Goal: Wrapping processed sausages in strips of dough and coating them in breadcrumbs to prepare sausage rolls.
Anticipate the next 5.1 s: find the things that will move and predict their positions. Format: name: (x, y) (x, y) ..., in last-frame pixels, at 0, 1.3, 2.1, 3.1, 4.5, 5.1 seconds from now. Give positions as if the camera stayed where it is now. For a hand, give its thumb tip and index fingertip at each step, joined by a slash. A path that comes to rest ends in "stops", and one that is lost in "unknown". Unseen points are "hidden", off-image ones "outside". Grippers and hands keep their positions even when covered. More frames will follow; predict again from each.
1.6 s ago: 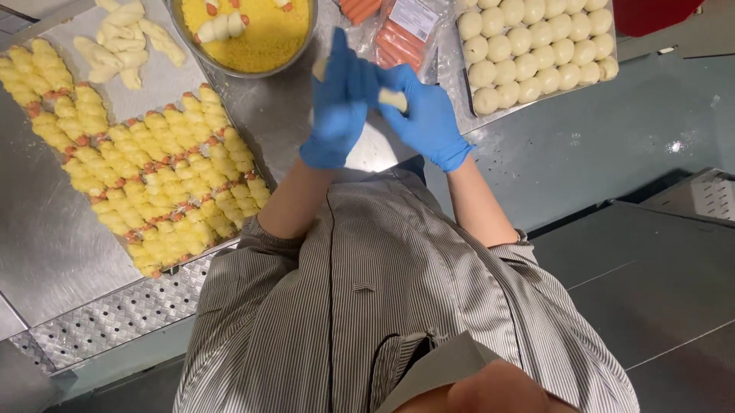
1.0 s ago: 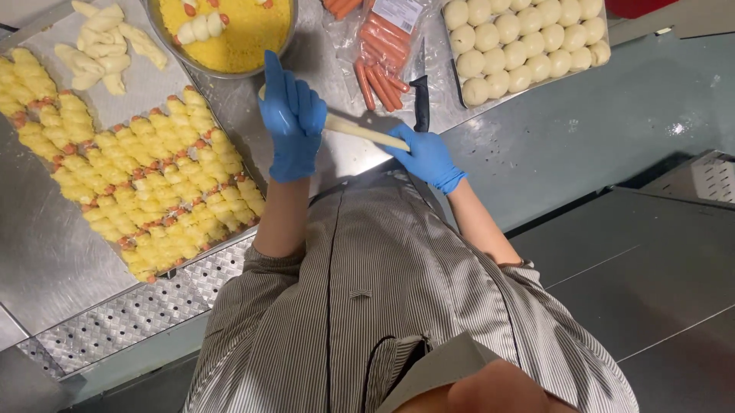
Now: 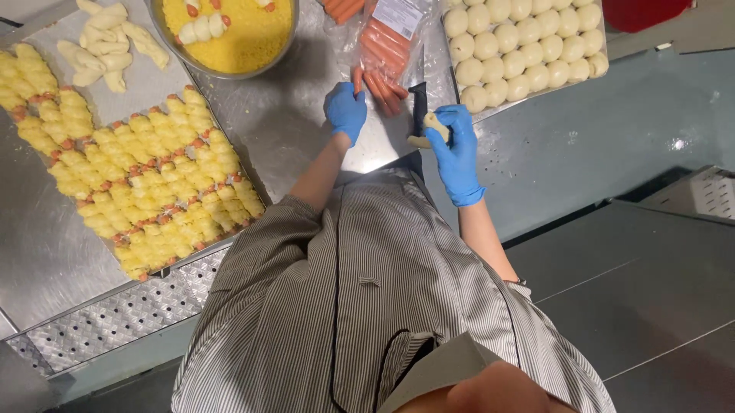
pale dough strip: (433, 128) (402, 97) (400, 117) (353, 123) (379, 122) (371, 88)
pink sausage: (357, 84) (402, 89) (399, 114) (351, 102) (374, 126) (372, 85)
left hand: (361, 90)/(357, 94) (398, 103)/(393, 67) (391, 129)/(392, 112) (340, 116)/(346, 125) (369, 147)/(364, 146) (352, 126)/(358, 112)
right hand: (430, 127)/(433, 119) (419, 96)/(423, 99) (411, 119)/(399, 100) (389, 177)/(369, 153) (372, 116)/(359, 92) (386, 132)/(387, 153)

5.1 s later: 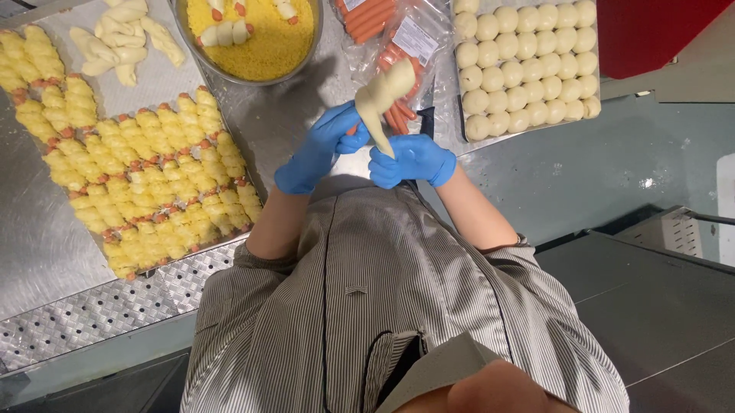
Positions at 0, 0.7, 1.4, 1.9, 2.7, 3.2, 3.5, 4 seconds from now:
pale dough strip: (380, 98) (378, 114) (365, 133) (358, 114) (375, 113) (377, 103) (379, 114) (372, 130)
pink sausage: (380, 96) (387, 119) (370, 129) (363, 111) (378, 109) (379, 97) (381, 109) (372, 130)
left hand: (358, 133)/(364, 120) (347, 118)/(352, 118) (369, 140)/(386, 127) (374, 127)/(379, 104) (397, 119)/(388, 95) (394, 106)/(379, 86) (401, 110)/(386, 92) (388, 125)/(396, 115)
right hand: (392, 140)/(391, 161) (390, 106)/(379, 95) (390, 115)/(390, 106) (387, 127)/(384, 111) (391, 123)/(395, 107) (384, 115)/(395, 102) (388, 117)/(390, 109) (385, 102)/(379, 85)

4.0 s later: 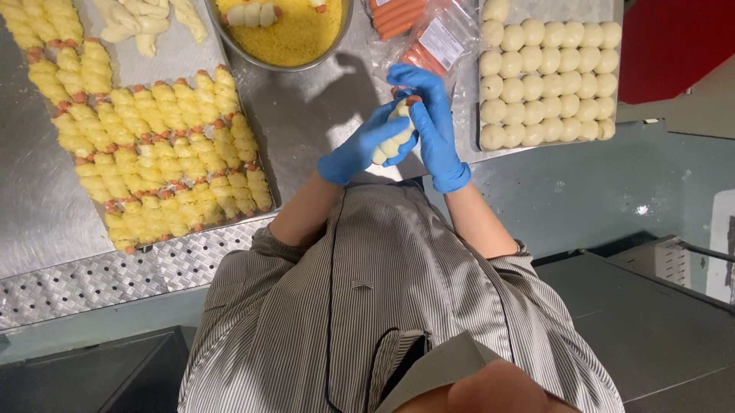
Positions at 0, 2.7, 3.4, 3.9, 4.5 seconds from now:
pale dough strip: (394, 132) (257, 42) stops
pink sausage: (394, 132) (257, 42) stops
pale dough strip: hidden hidden (346, 108) (372, 118) (372, 135)
left hand: (408, 129)/(416, 120) outside (348, 122)/(342, 84) (352, 118)/(353, 100) (363, 137)/(369, 117)
right hand: (412, 106)/(407, 88) (355, 100)/(366, 39) (369, 111)/(376, 89) (395, 122)/(403, 80) (393, 156)/(392, 114)

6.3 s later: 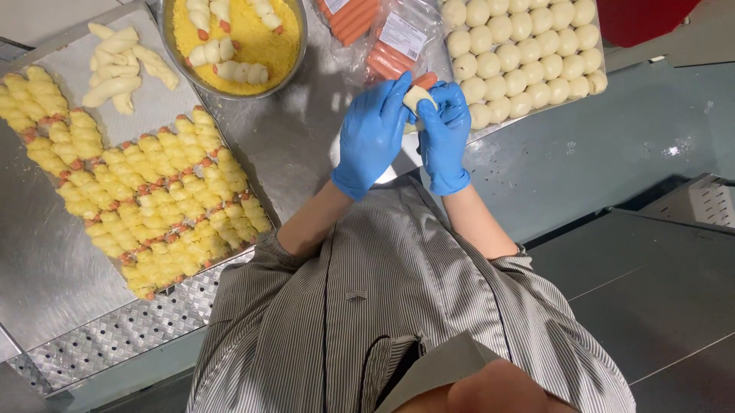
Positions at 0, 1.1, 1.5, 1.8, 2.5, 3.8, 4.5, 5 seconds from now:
pale dough strip: (418, 100) (408, 119) (382, 118) (388, 143) (381, 143) (345, 81) (398, 162) (370, 134)
pink sausage: (413, 92) (398, 120) (360, 107) (379, 142) (377, 137) (343, 79) (396, 164) (380, 138)
left hand: (406, 113)/(406, 75) (399, 130)/(395, 109) (347, 107)/(363, 131) (371, 162)/(378, 137) (371, 161)/(356, 159) (345, 96)/(340, 93) (366, 175)/(378, 162) (334, 114)/(336, 143)
right hand: (423, 103)/(429, 102) (411, 129)/(409, 96) (424, 139)/(395, 157) (402, 142)/(386, 161) (393, 206)/(378, 206) (363, 128)/(366, 107) (391, 145)/(383, 143) (387, 125)/(378, 115)

